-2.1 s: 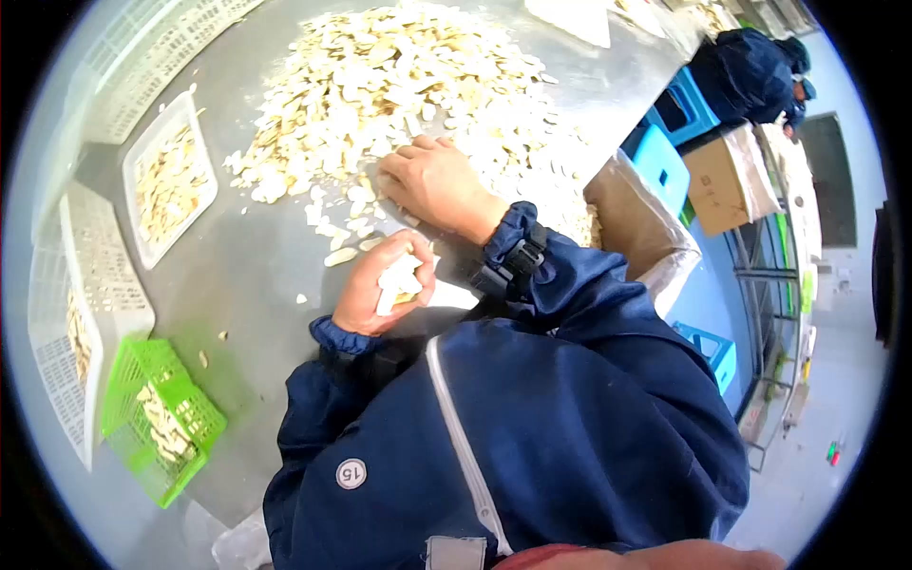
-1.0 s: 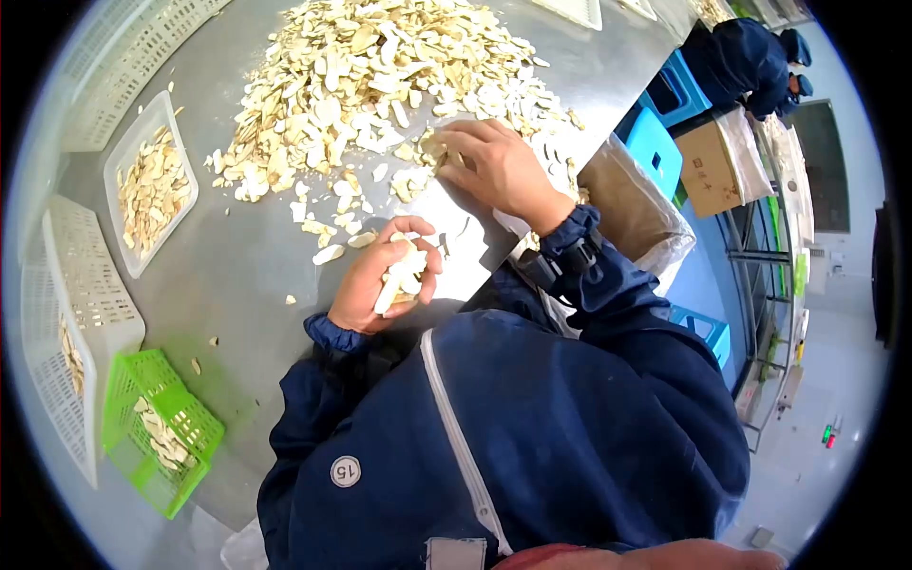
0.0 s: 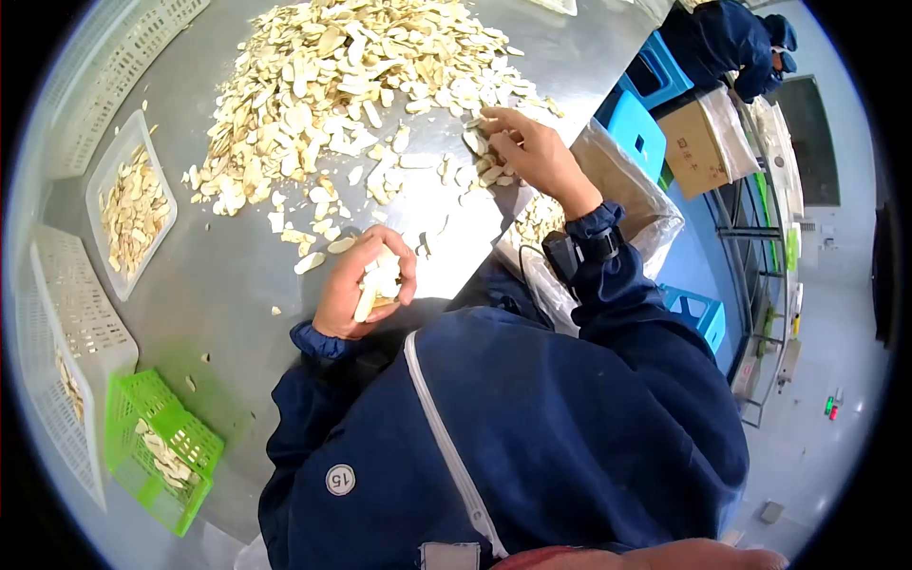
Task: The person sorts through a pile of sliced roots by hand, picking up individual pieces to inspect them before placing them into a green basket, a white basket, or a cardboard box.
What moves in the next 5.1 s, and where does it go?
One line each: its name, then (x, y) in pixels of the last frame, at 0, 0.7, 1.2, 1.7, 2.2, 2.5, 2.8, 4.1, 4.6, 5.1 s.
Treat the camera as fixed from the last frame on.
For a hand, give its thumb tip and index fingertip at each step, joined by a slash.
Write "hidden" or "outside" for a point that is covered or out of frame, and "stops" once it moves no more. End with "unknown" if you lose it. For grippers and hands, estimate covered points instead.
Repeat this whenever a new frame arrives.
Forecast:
large handful of root slices: (379, 282) (380, 282) (377, 278) (367, 283) (370, 282) (374, 283) (373, 280) (374, 284) (384, 323) (384, 316)
left hand: (371, 238)/(396, 252) (374, 236)/(397, 254) (362, 226)/(396, 244) (352, 235)/(386, 247) (359, 236)/(387, 244) (363, 237)/(391, 244) (365, 238)/(392, 248) (370, 233)/(399, 248) (404, 297)/(432, 308) (404, 284)/(429, 299)
right hand: (498, 136)/(486, 115) (473, 165)/(458, 150) (445, 177)/(433, 156) (475, 210)/(464, 193) (529, 171)/(530, 159) (506, 131)/(507, 106) (538, 148)/(534, 134) (447, 143)/(441, 132) (324, 286)/(286, 282) (273, 208)/(245, 200)

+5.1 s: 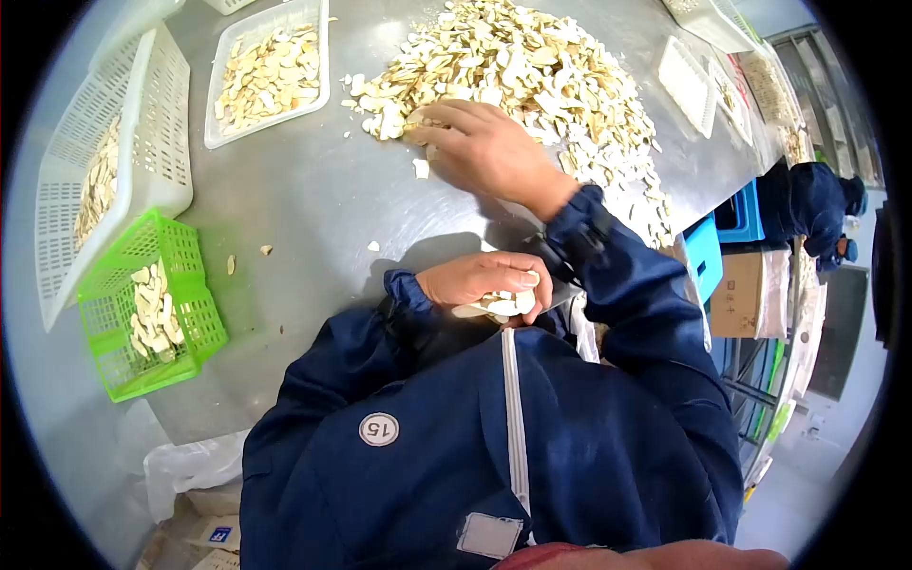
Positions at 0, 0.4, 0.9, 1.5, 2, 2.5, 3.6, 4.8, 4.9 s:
large handful of root slices: (499, 301) (500, 298) (504, 296) (506, 290) (498, 263) (502, 266) hidden hidden hidden
left hand: (534, 282)/(543, 305) (535, 277)/(544, 300) (538, 269)/(544, 293) (536, 261)/(543, 286) (512, 219)/(532, 244) (520, 235)/(540, 253) (323, 140)/(365, 108) (529, 213)/(554, 239) (528, 212)/(553, 236)
right hand: (440, 157)/(421, 134) (510, 173)/(498, 147) (580, 193)/(571, 171) (601, 188)/(593, 168) (576, 190)/(568, 184) (533, 149)/(537, 145) (600, 209)/(600, 196) (595, 197)/(594, 181) (593, 228)/(591, 209)

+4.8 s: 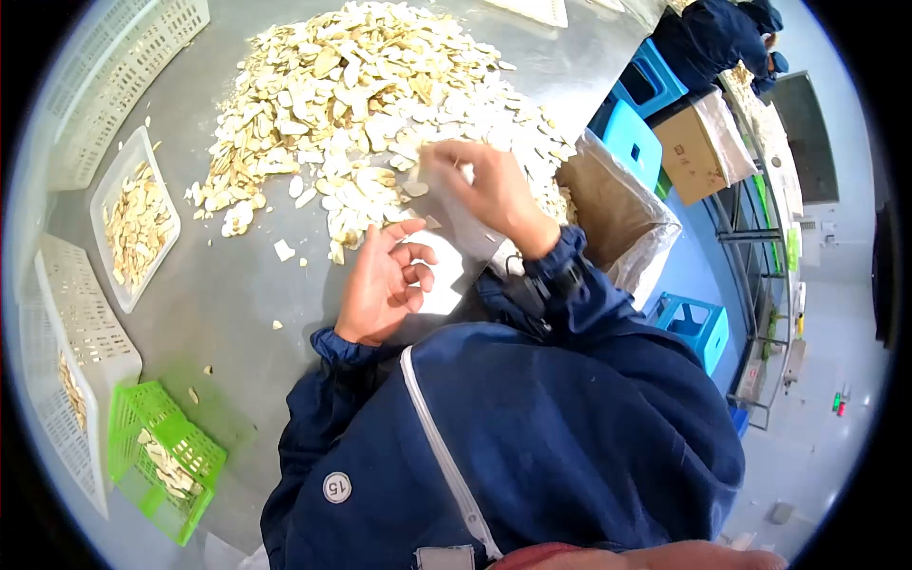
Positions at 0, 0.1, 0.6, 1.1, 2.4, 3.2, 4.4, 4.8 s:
small bunch of root slices: hidden hidden (394, 282) (392, 285) (410, 270) (421, 241) hidden hidden
pale root slice: hidden hidden hidden hidden hidden hidden (519, 138) (459, 189)
left hand: (377, 224)/(419, 232) (376, 224)/(417, 229) (395, 240)/(412, 249) (404, 243)/(415, 247) (393, 232)/(429, 220) (412, 246)/(421, 200) (415, 254)/(433, 236) (407, 236)/(418, 222)
right hand: (435, 168)/(427, 152) (449, 200)/(439, 181) (503, 146)/(498, 128) (503, 145)/(499, 134) (489, 153)/(490, 136) (484, 201)/(476, 178) (529, 145)/(518, 137) (471, 192)/(453, 184)

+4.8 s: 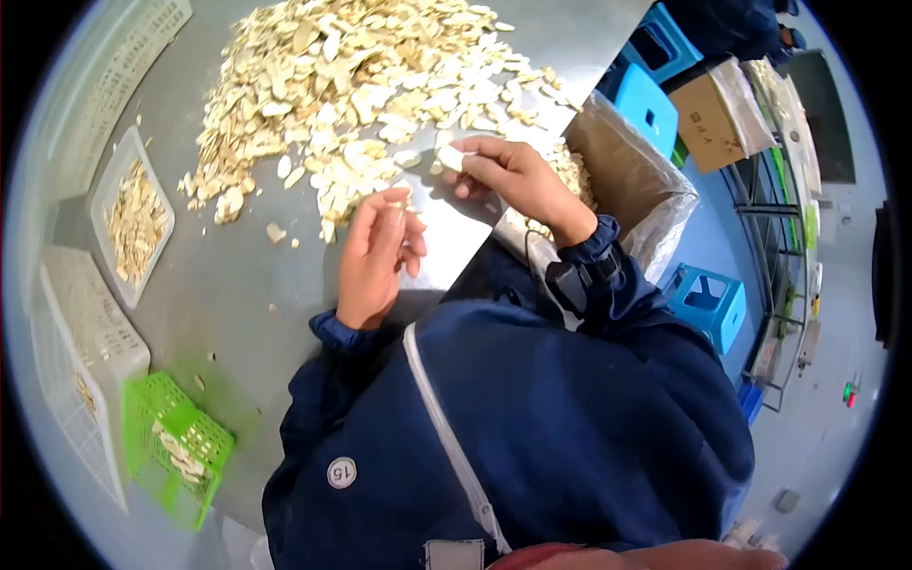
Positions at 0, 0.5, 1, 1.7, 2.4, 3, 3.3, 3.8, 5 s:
small bunch of root slices: hidden hidden hidden (413, 256) (365, 277) (352, 277) (344, 280) (356, 277) hidden
pale root slice: (452, 158) (421, 210) (398, 224) hidden hidden hidden hidden hidden hidden
left hand: (396, 212)/(409, 195) (403, 223)/(414, 223) (386, 223)/(410, 219) (411, 226)/(422, 232) (359, 237)/(372, 237) (341, 236)/(354, 233) (334, 238)/(347, 237) (348, 237)/(360, 235) (435, 214)/(450, 214)
right hand: (464, 161)/(447, 153) (425, 228)/(413, 205) (419, 222)/(406, 202) (564, 179)/(563, 166) (540, 180)/(543, 175) (535, 196)/(535, 174) (544, 205)/(543, 185) (537, 214)/(535, 191) (441, 87)/(427, 80)

